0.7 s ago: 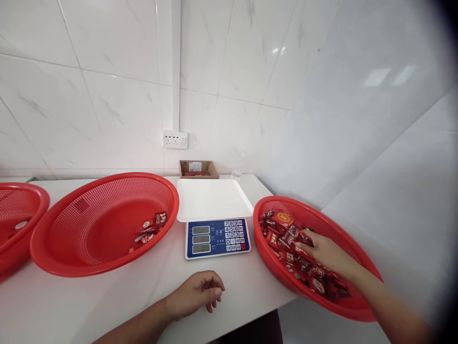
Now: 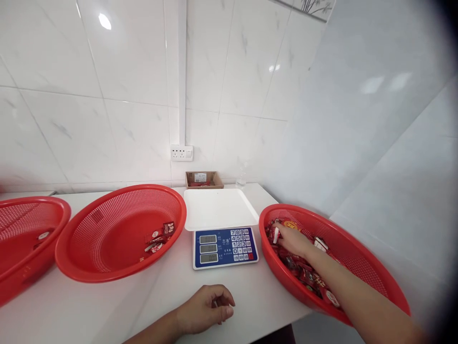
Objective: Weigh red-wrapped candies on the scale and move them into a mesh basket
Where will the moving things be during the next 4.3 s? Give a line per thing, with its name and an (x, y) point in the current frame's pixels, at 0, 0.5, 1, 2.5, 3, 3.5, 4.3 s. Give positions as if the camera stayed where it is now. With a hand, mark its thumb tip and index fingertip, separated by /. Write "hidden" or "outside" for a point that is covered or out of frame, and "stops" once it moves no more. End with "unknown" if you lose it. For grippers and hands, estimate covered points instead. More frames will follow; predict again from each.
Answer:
red and white wrapped candy: (276, 234) (285, 213) (211, 212) stops
red wrapped candy with gold lettering: hidden hidden (234, 205) (227, 213) stops
left hand: (237, 313)/(234, 309) (237, 313)/(235, 309) (233, 319)/(236, 309) (233, 318)/(236, 309) (233, 316)/(236, 309) (232, 317)/(235, 310) (220, 287)/(228, 274)
right hand: (280, 240)/(271, 229) (276, 215)/(278, 217) (232, 208)/(227, 199) (291, 268)/(278, 248) unknown

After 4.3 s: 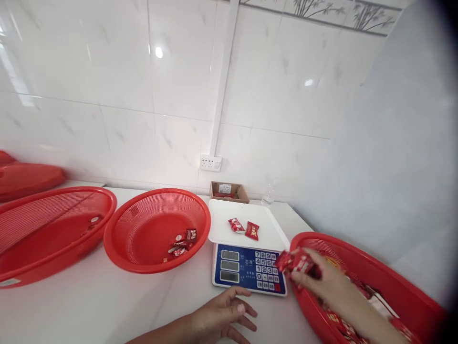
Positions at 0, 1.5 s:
left hand: (243, 312)/(250, 299) (237, 294)/(242, 286)

